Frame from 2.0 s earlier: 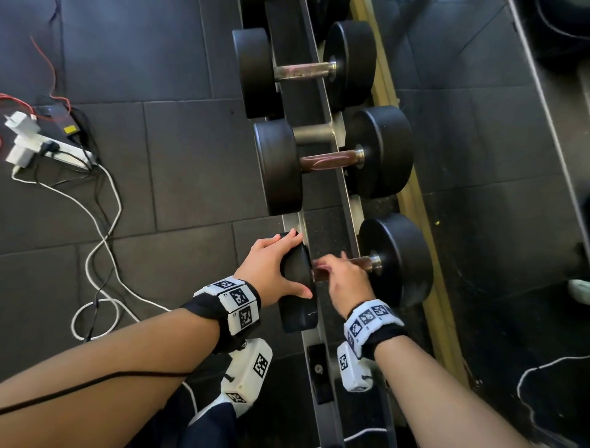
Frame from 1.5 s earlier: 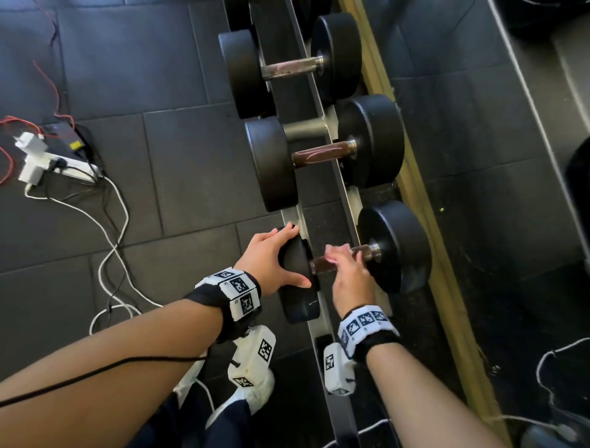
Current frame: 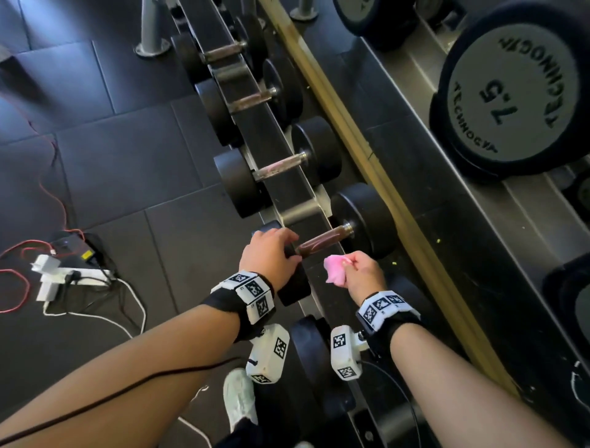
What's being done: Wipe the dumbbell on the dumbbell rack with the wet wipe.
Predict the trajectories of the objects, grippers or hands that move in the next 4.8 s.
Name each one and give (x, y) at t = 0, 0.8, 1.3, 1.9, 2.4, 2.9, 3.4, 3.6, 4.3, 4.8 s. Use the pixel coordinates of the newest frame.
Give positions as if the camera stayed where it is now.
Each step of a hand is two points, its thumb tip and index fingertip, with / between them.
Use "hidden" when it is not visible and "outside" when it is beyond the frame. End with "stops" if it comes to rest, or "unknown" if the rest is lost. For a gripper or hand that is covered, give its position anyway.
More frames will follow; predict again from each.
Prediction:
pink wet wipe: (336, 269) (324, 227) (303, 243) (299, 242) (303, 243) (318, 263) (333, 249) (328, 247) (324, 249) (330, 245)
left hand: (298, 256)/(297, 237) (292, 262)/(271, 225) stops
right hand: (343, 261)/(338, 265) (339, 242)/(329, 226) (320, 253)/(297, 242) (310, 257)/(290, 247) (324, 260)/(298, 243) (325, 267)/(311, 254) (335, 253)/(342, 244) (325, 253)/(324, 247) (313, 255)/(314, 252) (324, 246)/(326, 242)

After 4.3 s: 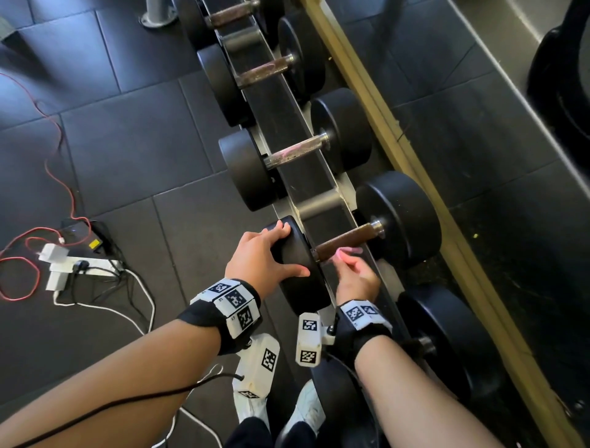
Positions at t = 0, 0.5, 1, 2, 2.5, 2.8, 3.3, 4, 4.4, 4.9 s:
pink wet wipe: (348, 251) (355, 247) (364, 242) (362, 248) (332, 265) (345, 224) (338, 234) (324, 236) (345, 229) (331, 226)
right hand: (335, 258)/(336, 255) (348, 248)/(350, 243) (355, 244)/(356, 242) (356, 253)/(357, 254) (339, 264)/(339, 263) (349, 231)/(349, 231) (348, 243)/(342, 236) (336, 241)/(319, 228) (355, 234)/(343, 223) (337, 221)/(335, 220)

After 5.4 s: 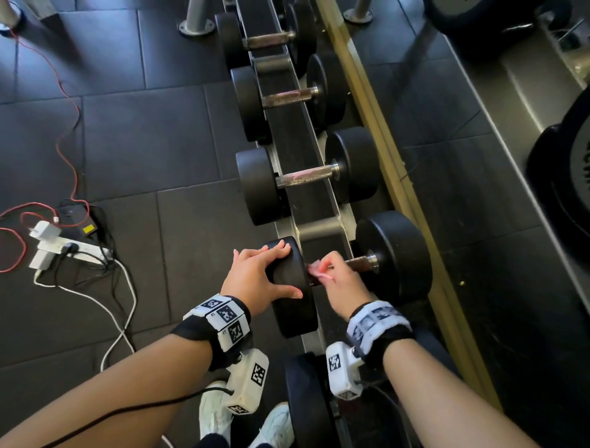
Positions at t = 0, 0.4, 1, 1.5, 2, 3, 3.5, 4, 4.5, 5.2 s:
pink wet wipe: (318, 270) (345, 262) (334, 272) (315, 210) (307, 184) (290, 163) (292, 161) (286, 168) (307, 166) (285, 168)
left hand: (303, 295)/(287, 243) (302, 293)/(287, 242) (302, 294)/(288, 243) (258, 187)/(267, 173) (262, 166)/(261, 142) (260, 172)/(264, 149) stops
right hand: (312, 275)/(319, 275) (350, 271)/(345, 268) (325, 263)/(342, 266) (315, 213)/(329, 203) (308, 184)/(312, 173) (299, 181)/(281, 163) (304, 180)/(285, 164) (297, 177)/(284, 162) (318, 173)/(305, 164) (296, 179)/(275, 172)

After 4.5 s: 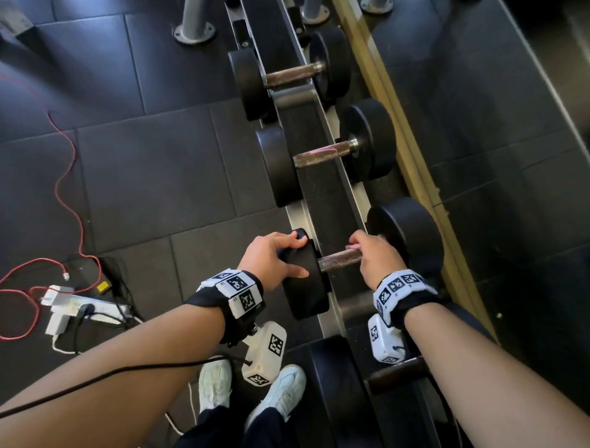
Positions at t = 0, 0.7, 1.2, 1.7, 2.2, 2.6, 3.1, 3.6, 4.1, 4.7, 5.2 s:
pink wet wipe: (353, 247) (328, 254) (370, 265) (378, 271) (341, 270) (365, 261) (367, 269) (331, 272) (375, 261) (376, 264) (344, 266)
right hand: (366, 257)/(350, 244) (343, 269)/(317, 257) (376, 277)/(380, 272) (376, 276)/(384, 276) (335, 275)/(336, 263) (354, 270)/(356, 256) (372, 282)/(366, 268) (331, 280)/(327, 266) (370, 267)/(373, 252) (376, 270)/(378, 257) (348, 267)/(339, 256)

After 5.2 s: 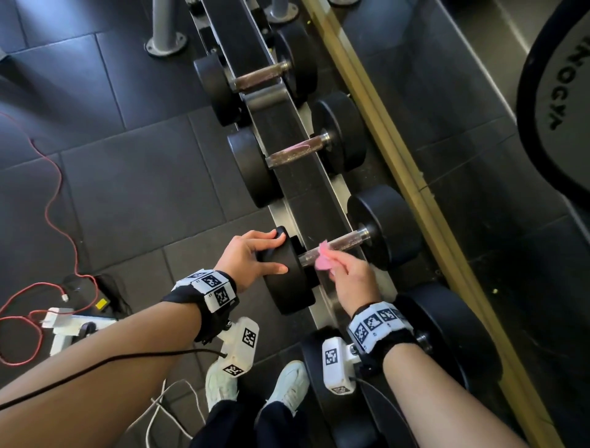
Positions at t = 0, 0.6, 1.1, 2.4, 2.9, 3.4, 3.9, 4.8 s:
pink wet wipe: (324, 258) (322, 243) (314, 247) (268, 130) (295, 145) (292, 141) (284, 143) (270, 149)
left hand: (283, 271)/(283, 237) (286, 272)/(283, 237) (286, 273)/(285, 239) (244, 140)/(266, 133) (248, 149)/(246, 126) (252, 157)/(246, 128) stops
right hand: (328, 258)/(318, 249) (331, 239)/(316, 238) (310, 242)/(316, 245) (258, 141)/(270, 124) (293, 143)/(297, 135) (303, 142)/(296, 140) (294, 144)/(280, 143) (277, 148)/(267, 148)

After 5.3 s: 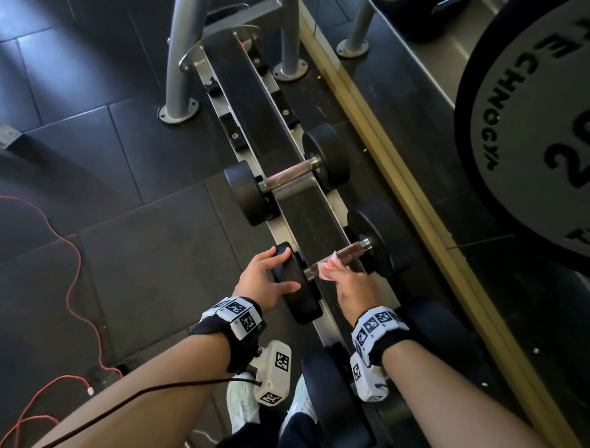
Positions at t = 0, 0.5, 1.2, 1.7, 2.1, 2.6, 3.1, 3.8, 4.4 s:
pink wet wipe: (330, 267) (369, 258) (319, 269) (357, 263) (331, 284) (321, 281) (336, 273) (339, 252) (335, 250)
right hand: (333, 278)/(316, 269) (368, 261)/(370, 261) (319, 279)/(315, 270) (356, 264)/(355, 260) (335, 277)/(336, 282) (319, 284)/(318, 289) (335, 273)/(335, 272) (343, 262)/(333, 254) (339, 254)/(331, 251)

